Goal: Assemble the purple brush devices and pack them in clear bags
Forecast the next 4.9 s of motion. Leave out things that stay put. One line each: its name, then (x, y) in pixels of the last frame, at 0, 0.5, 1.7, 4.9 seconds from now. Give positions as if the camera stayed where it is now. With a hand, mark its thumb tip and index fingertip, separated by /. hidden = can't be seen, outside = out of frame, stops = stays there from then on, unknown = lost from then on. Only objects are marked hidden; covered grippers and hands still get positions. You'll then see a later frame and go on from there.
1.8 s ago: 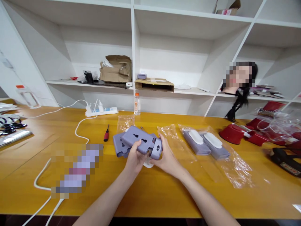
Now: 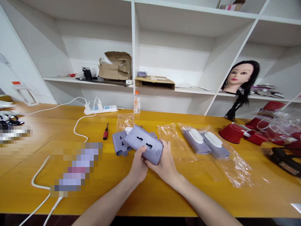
purple brush body: (142, 143) (144, 138) (139, 142) (145, 134)
purple end cap with spring: (157, 154) (155, 153) (155, 151) (162, 147)
left hand: (146, 145)/(150, 138) (146, 141)/(142, 133) (145, 141)/(145, 136) (145, 140)/(140, 130)
right hand: (148, 159)/(159, 139) (152, 155)/(154, 147) (157, 153)/(155, 141) unknown

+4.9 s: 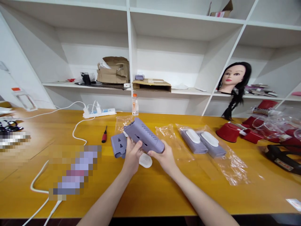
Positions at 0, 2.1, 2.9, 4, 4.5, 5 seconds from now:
purple brush body: (142, 135) (135, 143) (135, 148) (120, 136) (126, 134) (131, 137)
purple end cap with spring: (159, 147) (151, 155) (149, 157) (131, 148) (136, 147) (137, 150)
white oval brush head: (145, 161) (145, 161) (145, 161) (145, 161) (133, 167) (154, 138)
left hand: (142, 140)/(137, 131) (128, 143)/(132, 129) (127, 144)/(130, 133) (123, 133)/(129, 132) (122, 132)/(127, 130) (125, 134)/(130, 132)

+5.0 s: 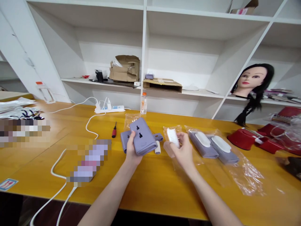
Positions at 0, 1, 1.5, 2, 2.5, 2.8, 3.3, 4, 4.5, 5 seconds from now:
purple brush body: (142, 135) (160, 155) (159, 150) (158, 153) (151, 146) (134, 134) (152, 153) (157, 164) (156, 166) (158, 164)
purple end cap with spring: (147, 149) (163, 174) (161, 168) (154, 171) (149, 165) (137, 149) (145, 172) (144, 178) (143, 181) hidden
white oval brush head: (173, 138) (166, 149) (163, 146) (161, 150) (150, 143) (128, 130) (154, 155) (157, 171) (156, 173) (158, 175)
white lint roller: (158, 148) (158, 148) (158, 148) (158, 148) (158, 148) (158, 148) (171, 135) (176, 147) (177, 152) (177, 153)
left hand: (136, 132)/(140, 130) (156, 148)/(162, 145) (152, 141)/(160, 141) (154, 141)/(164, 144) (142, 134)/(155, 133) (124, 128)/(137, 120) (148, 142)/(157, 140) (153, 158)/(161, 154) (152, 159)/(162, 156) (153, 161)/(164, 156)
right hand: (171, 143)/(175, 137) (166, 147)/(169, 135) (170, 138)/(171, 129) (173, 140)/(174, 134) (176, 144)/(176, 137) (169, 147)/(171, 141) (174, 138)/(170, 128) (176, 147)/(169, 137) (177, 153)/(167, 141) (177, 160)/(167, 142)

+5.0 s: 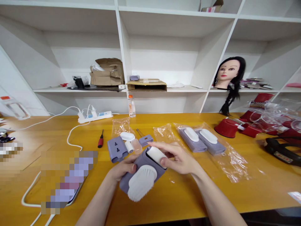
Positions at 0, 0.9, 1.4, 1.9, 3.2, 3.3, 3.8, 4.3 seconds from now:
purple brush body: (142, 169) (144, 174) (144, 171) (144, 169) (144, 160) (143, 161) (145, 163) (142, 159)
purple end cap with spring: hidden hidden (130, 191) (131, 187) hidden hidden hidden (137, 179)
white oval brush head: (142, 183) (141, 186) (144, 177) (146, 176) (146, 168) (145, 167) (148, 170) (144, 163)
white lint roller: (157, 156) (157, 159) (157, 151) (159, 152) (152, 142) (152, 141) (154, 145) (148, 138)
left hand: (136, 168)/(150, 159) (136, 169)/(150, 161) (139, 162)/(150, 154) (141, 163)/(150, 154) (139, 159)/(148, 148) (138, 157)/(147, 147) (140, 159)/(149, 149) (135, 153)/(144, 144)
right hand: (160, 162)/(148, 145) (159, 161)/(148, 145) (158, 148)/(147, 144) (159, 146)/(148, 146) (167, 131)/(157, 143) (166, 134)/(157, 142) (161, 139)/(165, 147) (166, 137)/(166, 140)

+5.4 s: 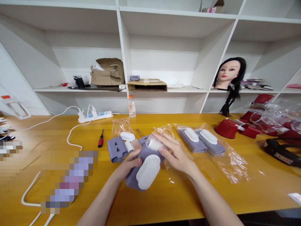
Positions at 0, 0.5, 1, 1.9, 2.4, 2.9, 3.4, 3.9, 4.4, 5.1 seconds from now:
purple brush body: (145, 166) (148, 162) (143, 155) (151, 166) (151, 160) (156, 164) (161, 148) (151, 142) (158, 147) (175, 144)
purple end cap with spring: hidden (141, 182) (141, 171) (146, 184) (148, 179) (153, 180) (160, 164) (148, 158) (158, 159) (179, 153)
white oval brush head: (149, 171) (151, 162) (143, 148) (155, 162) (152, 155) (158, 157) (162, 143) (153, 134) (159, 137) (174, 138)
white lint roller: (154, 144) (155, 138) (146, 133) (158, 144) (156, 135) hidden hidden hidden hidden hidden
translucent roller cover: (155, 142) (155, 137) (146, 133) (158, 143) (156, 134) (162, 138) (164, 126) hidden hidden hidden
clear plastic bag: (166, 133) (166, 133) (166, 133) (164, 131) (159, 123) (165, 126) (163, 125) (152, 142) (157, 157) (176, 156)
left hand: (143, 160)/(150, 153) (144, 150)/(150, 148) (139, 145)/(149, 142) (151, 156)/(155, 154) (146, 148)/(156, 151) (152, 151)/(156, 149) (160, 167)/(146, 138) (148, 155)/(145, 140) (157, 157)/(150, 141) (163, 172)/(166, 163)
right hand: (161, 148)/(153, 133) (163, 142)/(158, 129) unknown

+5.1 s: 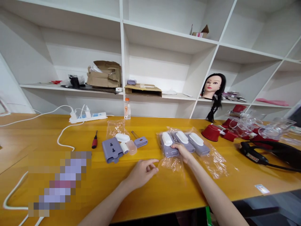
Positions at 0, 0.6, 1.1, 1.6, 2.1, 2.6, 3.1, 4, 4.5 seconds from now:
clear plastic bag: (170, 153) (159, 154) stops
purple brush body: (112, 149) (112, 149) (114, 148) (113, 142) (118, 141) (123, 138) (119, 136) (128, 141) (128, 141)
purple end cap with spring: (141, 142) (141, 142) (141, 142) (139, 141) (144, 137) (152, 139) (158, 144) (143, 146) (143, 147)
left hand: (157, 169)/(160, 161) (136, 144)/(137, 141) (121, 140)/(104, 135) (113, 134)/(106, 131) (113, 133)/(124, 132) (118, 135)/(122, 133) (110, 133)/(116, 129) (126, 140)/(133, 135) (129, 144)/(134, 134)
right hand: (171, 146)/(171, 146) (152, 144)/(154, 139) (132, 155)/(130, 145) (138, 140)/(142, 137) (143, 137)/(147, 134) (163, 134)/(151, 134) (169, 141)/(156, 138) (144, 155)/(148, 137) (145, 157)/(147, 139)

